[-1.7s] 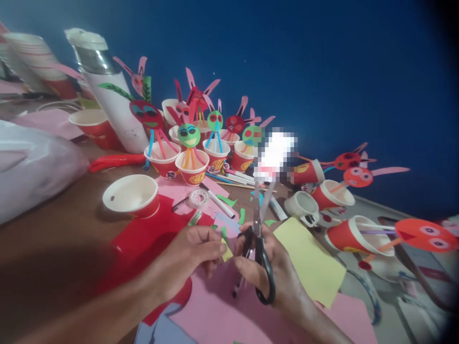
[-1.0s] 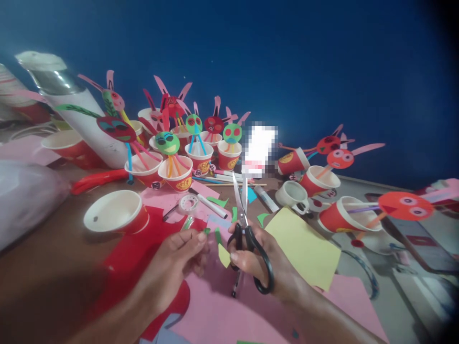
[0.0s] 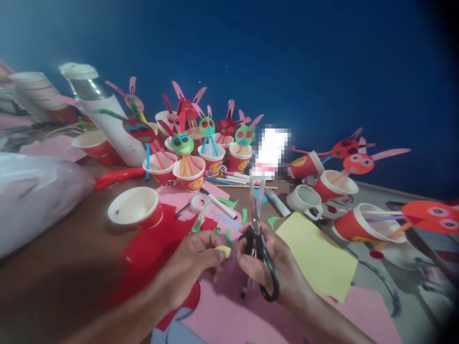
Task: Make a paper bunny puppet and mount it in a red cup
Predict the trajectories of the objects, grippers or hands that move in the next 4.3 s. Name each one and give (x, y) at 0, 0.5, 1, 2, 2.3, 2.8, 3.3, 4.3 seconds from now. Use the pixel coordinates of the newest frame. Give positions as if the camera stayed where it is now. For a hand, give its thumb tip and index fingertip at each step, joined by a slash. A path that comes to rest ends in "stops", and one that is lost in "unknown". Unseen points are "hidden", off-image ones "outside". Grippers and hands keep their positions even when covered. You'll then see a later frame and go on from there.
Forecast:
black-handled scissors: (256, 233) (257, 228) (260, 224) (245, 249) (240, 258) (238, 262) (238, 262) (243, 262)
small yellow paper piece: (224, 251) (231, 250) (234, 246) (226, 249) (215, 242) (214, 246) (213, 248) (213, 250)
left hand: (230, 251)/(222, 257) (229, 251)/(232, 252) (225, 243)/(215, 268) (228, 244)/(223, 252) (218, 240)/(212, 247) (216, 242)/(209, 249) (216, 244)/(208, 251) (217, 247)/(209, 253)
right hand: (235, 265)/(242, 235) (234, 254)/(242, 233) (239, 247)/(245, 228) unknown

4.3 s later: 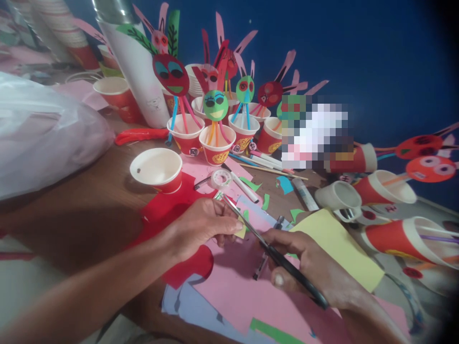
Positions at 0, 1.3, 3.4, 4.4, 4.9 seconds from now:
black-handled scissors: (268, 247) (282, 221) (249, 245) (251, 247) (251, 248)
small yellow paper piece: (240, 229) (255, 233) (234, 212) stops
left hand: (244, 227)/(236, 232) (262, 230)/(248, 238) (241, 214)/(229, 226) (241, 217)/(228, 230) (239, 214)/(230, 225)
right hand: (268, 280)/(253, 248) (256, 253)/(263, 224) (254, 289)/(242, 252) (245, 283)/(244, 256) (250, 283)/(240, 255)

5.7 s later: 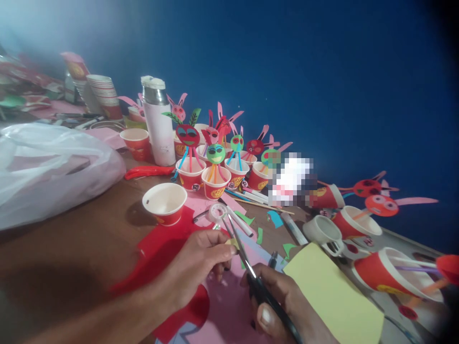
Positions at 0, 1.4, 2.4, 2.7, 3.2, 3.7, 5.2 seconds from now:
black-handled scissors: (253, 277) (260, 279) (257, 278) (259, 281) (264, 282) (281, 259) (263, 281)
small yellow paper piece: (232, 244) (230, 239) (228, 242) (229, 243) (229, 243) (239, 243) (239, 261)
left hand: (237, 247)/(230, 258) (235, 241)/(228, 251) (231, 242)/(228, 252) (232, 244)/(229, 252) (232, 249)/(231, 258) (243, 244)/(239, 260) (241, 258)/(235, 268)
right hand: (260, 314)/(248, 297) (265, 321)/(257, 303) (263, 308)/(252, 296) (263, 328)/(251, 300) (270, 329)/(256, 305) (269, 259)/(273, 257) (268, 321)/(258, 300)

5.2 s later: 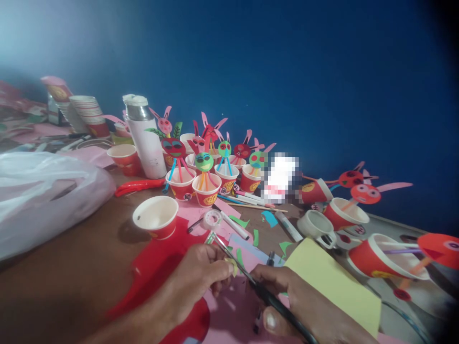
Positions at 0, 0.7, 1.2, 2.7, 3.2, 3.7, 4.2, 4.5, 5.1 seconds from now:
black-handled scissors: (255, 284) (256, 286) (261, 288) (283, 245) stops
small yellow paper piece: (234, 267) (233, 265) (234, 268) (235, 252) (242, 263) (255, 261) (255, 256) (258, 258) (260, 279)
left hand: (235, 264)/(230, 275) (236, 264)/(233, 275) (237, 266)/(233, 279) (234, 247)/(230, 256) (239, 254)/(232, 265) (234, 248)/(228, 267) (210, 269)/(219, 266) (245, 268)/(256, 262) (242, 281)/(251, 286)
right hand: (263, 325)/(255, 304) (265, 324)/(253, 303) (266, 331)/(254, 305) (298, 258)/(292, 247) (267, 263)/(261, 261) (255, 265)/(261, 271) (257, 258)/(260, 266) (269, 267)/(262, 269) (271, 276)/(269, 260)

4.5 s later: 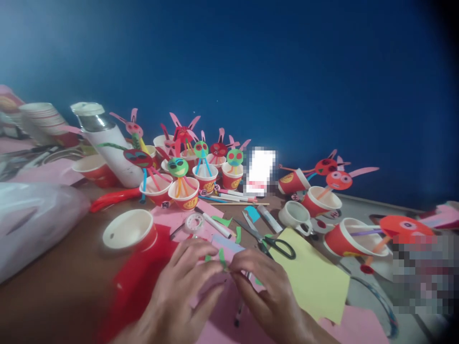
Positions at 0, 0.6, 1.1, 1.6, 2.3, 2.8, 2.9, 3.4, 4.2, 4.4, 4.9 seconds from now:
small yellow paper piece: (227, 268) (227, 290) (223, 282) (219, 268) (201, 287) (213, 276) (216, 275) (215, 279) (213, 286) (208, 286) (209, 282)
left hand: (214, 280)/(223, 274) (210, 295)/(217, 299) (210, 284)/(218, 292) (181, 303)/(193, 297) (194, 329)/(199, 315) (202, 333)/(204, 318) (204, 335)/(206, 318) (215, 332)/(215, 314) (206, 328)/(209, 325) (206, 330)/(208, 320) (187, 314)/(198, 308)
right hand: (237, 276)/(229, 280) (240, 283)/(235, 272) (229, 292)/(226, 280) (221, 267)/(222, 279) (209, 281)/(213, 296) (220, 272)/(226, 288) (224, 271)/(227, 285) (233, 281)/(230, 285) (223, 281)/(223, 297) (216, 281)/(222, 297) (217, 279)/(214, 289)

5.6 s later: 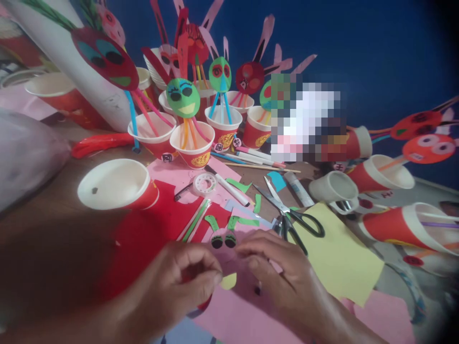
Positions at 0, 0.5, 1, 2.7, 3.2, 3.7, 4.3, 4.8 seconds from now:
small yellow paper piece: (229, 281) (235, 247) (220, 254) hidden (240, 236) hidden hidden hidden
glue stick: (298, 189) (298, 189) (298, 189) hidden hidden (248, 245) (243, 269) (252, 238)
clear glue stick cap: hidden hidden hidden hidden hidden (254, 287) (190, 284) (141, 282)
left hand: (217, 275)/(214, 292) (205, 269)/(217, 273) (207, 281)/(214, 286) unknown
right hand: (246, 265)/(234, 259) (247, 246)/(243, 257) (234, 251)/(233, 260) (305, 188)/(300, 180) (299, 192)/(295, 189) (261, 270)/(246, 265) (249, 289)/(243, 276) (255, 262)/(244, 235)

